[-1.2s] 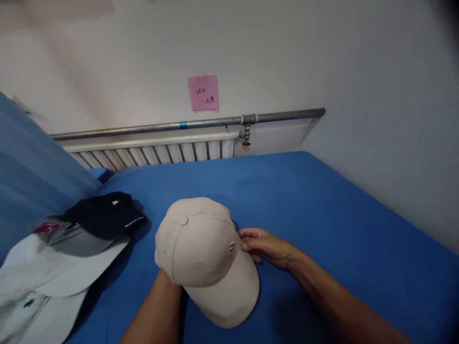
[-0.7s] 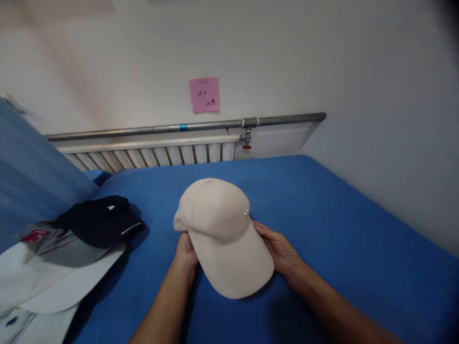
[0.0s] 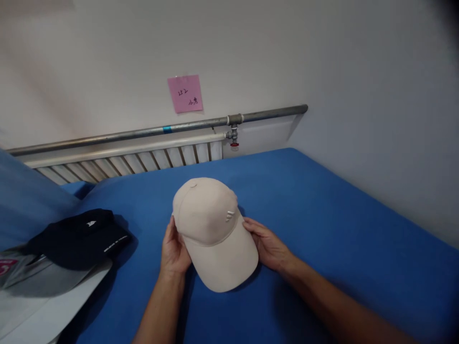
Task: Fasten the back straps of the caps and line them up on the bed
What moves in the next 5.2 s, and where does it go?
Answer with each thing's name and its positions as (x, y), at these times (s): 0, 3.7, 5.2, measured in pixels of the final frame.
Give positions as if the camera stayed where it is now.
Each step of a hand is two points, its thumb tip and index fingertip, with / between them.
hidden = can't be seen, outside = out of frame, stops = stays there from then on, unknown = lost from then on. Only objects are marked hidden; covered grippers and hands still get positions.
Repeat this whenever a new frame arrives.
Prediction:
beige baseball cap: (213, 229) (301, 157) (301, 157)
navy baseball cap: (80, 239) (80, 239) (202, 193)
left hand: (177, 218)/(180, 212) (209, 225)/(207, 223) (190, 224)/(188, 222)
right hand: (242, 223)/(240, 220) (311, 190)/(312, 188) (255, 217)/(250, 209)

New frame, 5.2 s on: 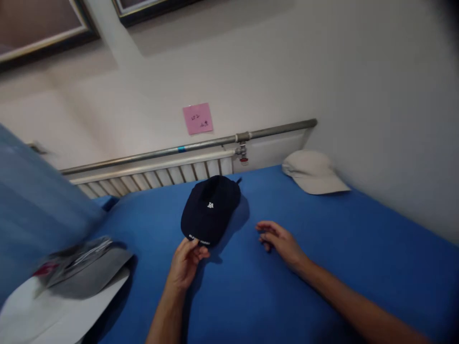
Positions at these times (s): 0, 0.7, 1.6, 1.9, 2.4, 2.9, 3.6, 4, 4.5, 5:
navy baseball cap: (210, 208) (257, 208) (242, 250) (240, 252) (241, 256) (239, 250) (242, 260) (247, 258) stops
left hand: (199, 238)/(197, 237) (215, 238)/(210, 229) (224, 276)/(233, 258) (220, 277)/(226, 265) (209, 259)/(207, 258) (217, 259)/(217, 260) (222, 265)/(222, 264) (227, 267)/(224, 264) stops
right hand: (263, 235)/(258, 225) (273, 228)/(273, 233) (275, 245)/(262, 249) (276, 247)/(264, 250) (279, 243)/(267, 247) (239, 304)/(231, 294) (249, 265)/(244, 265) (243, 291)/(244, 289) (245, 272)/(244, 271) (244, 274)/(244, 272)

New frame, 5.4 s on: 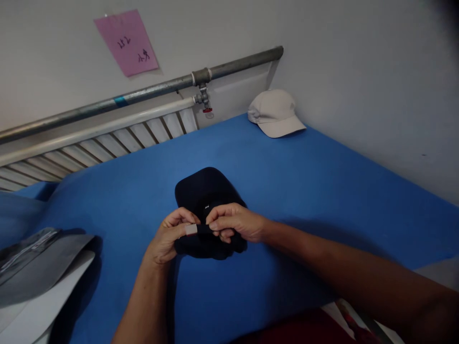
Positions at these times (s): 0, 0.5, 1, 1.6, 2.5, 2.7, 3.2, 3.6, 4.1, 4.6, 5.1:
navy baseball cap: (207, 210) (208, 210) (210, 212) (210, 214) (209, 216) (209, 216) (208, 217) (208, 218) (205, 219) stops
left hand: (195, 225)/(191, 222) (199, 225)/(197, 221) (201, 236)/(200, 224) (205, 234)/(202, 226) (199, 232)/(190, 236) (200, 234)/(190, 237) (199, 228)/(194, 235) (191, 228)/(201, 223) (204, 237)/(201, 230) (193, 224)/(197, 218) (198, 225)/(195, 215)
right hand: (209, 227)/(209, 226) (206, 229)/(207, 224) (213, 232)/(209, 223) (216, 232)/(209, 226) (212, 237)/(212, 228) (211, 236)/(214, 236) (209, 238)/(207, 226) (209, 238)/(212, 236) (213, 236)/(217, 233) (213, 230)/(217, 227) (211, 230)/(213, 228)

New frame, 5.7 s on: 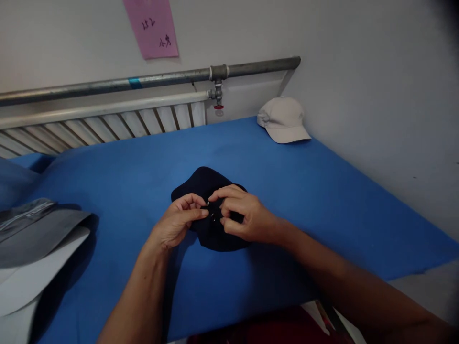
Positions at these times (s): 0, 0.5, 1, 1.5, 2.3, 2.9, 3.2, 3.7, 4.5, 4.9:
navy baseball cap: (211, 206) (211, 208) (211, 208) (212, 206) (212, 206) (214, 207) (220, 208) (222, 210) (219, 210) (218, 212)
left hand: (211, 212)/(204, 205) (213, 213)/(207, 206) (208, 209)/(202, 204) (209, 209)/(199, 207) (204, 205)/(194, 205) (202, 204)/(195, 204) (214, 220)/(213, 205) (217, 227)/(218, 226) (216, 232)/(218, 219) (212, 227)/(214, 220)
right hand: (223, 217)/(231, 224) (221, 221)/(232, 227) (217, 218)/(218, 220) (218, 217)/(215, 216) (223, 210)/(212, 205) (220, 218)/(214, 209) (226, 211)/(219, 207) (233, 229)/(236, 225) (227, 231)/(231, 229) (224, 234)/(226, 232)

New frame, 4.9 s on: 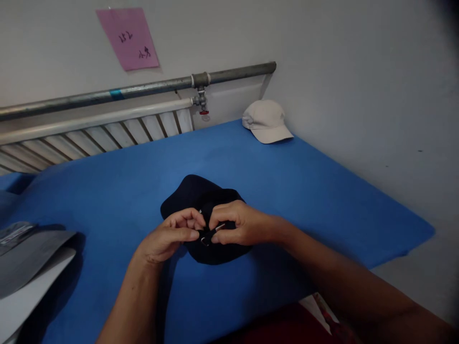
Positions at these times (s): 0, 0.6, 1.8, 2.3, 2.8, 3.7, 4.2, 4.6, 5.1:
navy baseball cap: (206, 218) (204, 218) (195, 207) (213, 223) (200, 223) (190, 209) stops
left hand: (200, 234)/(202, 226) (201, 227)/(198, 223) (201, 222)/(200, 230) (201, 222)/(198, 226) (200, 249)/(197, 234) (192, 227)/(187, 223) (191, 225)/(186, 217) (184, 221)/(178, 222) (177, 219)/(173, 221)
right hand: (213, 240)/(215, 237) (211, 239)/(214, 237) (198, 242)/(194, 229) unknown

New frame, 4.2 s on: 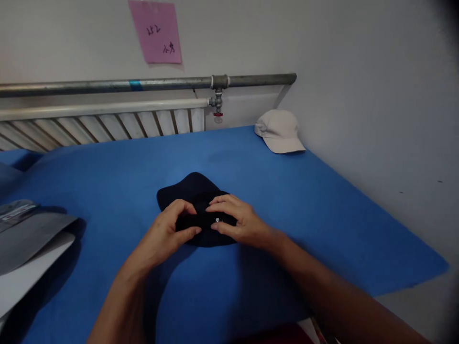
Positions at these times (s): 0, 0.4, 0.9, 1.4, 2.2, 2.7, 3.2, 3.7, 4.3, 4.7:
navy baseball cap: (201, 209) (201, 209) (200, 209) (202, 211) (204, 219) (205, 239) (207, 246) (208, 244) (209, 247) (209, 248)
left hand: (198, 227)/(193, 217) (191, 221)/(185, 221) (185, 219)/(181, 220) (197, 220)/(200, 209) (189, 221)/(189, 227) (199, 237)/(201, 237) (196, 253)/(175, 259) (199, 247)/(195, 248) (199, 246)/(199, 257) (205, 263)/(210, 258)
right hand: (213, 224)/(205, 212) (215, 222)/(211, 226) (218, 218)/(211, 222) (219, 211)/(215, 212) (219, 221)/(211, 214) (215, 223)/(202, 224) (233, 225)/(229, 218) (234, 220)/(232, 218) (231, 228)/(228, 225) (232, 231)/(231, 225)

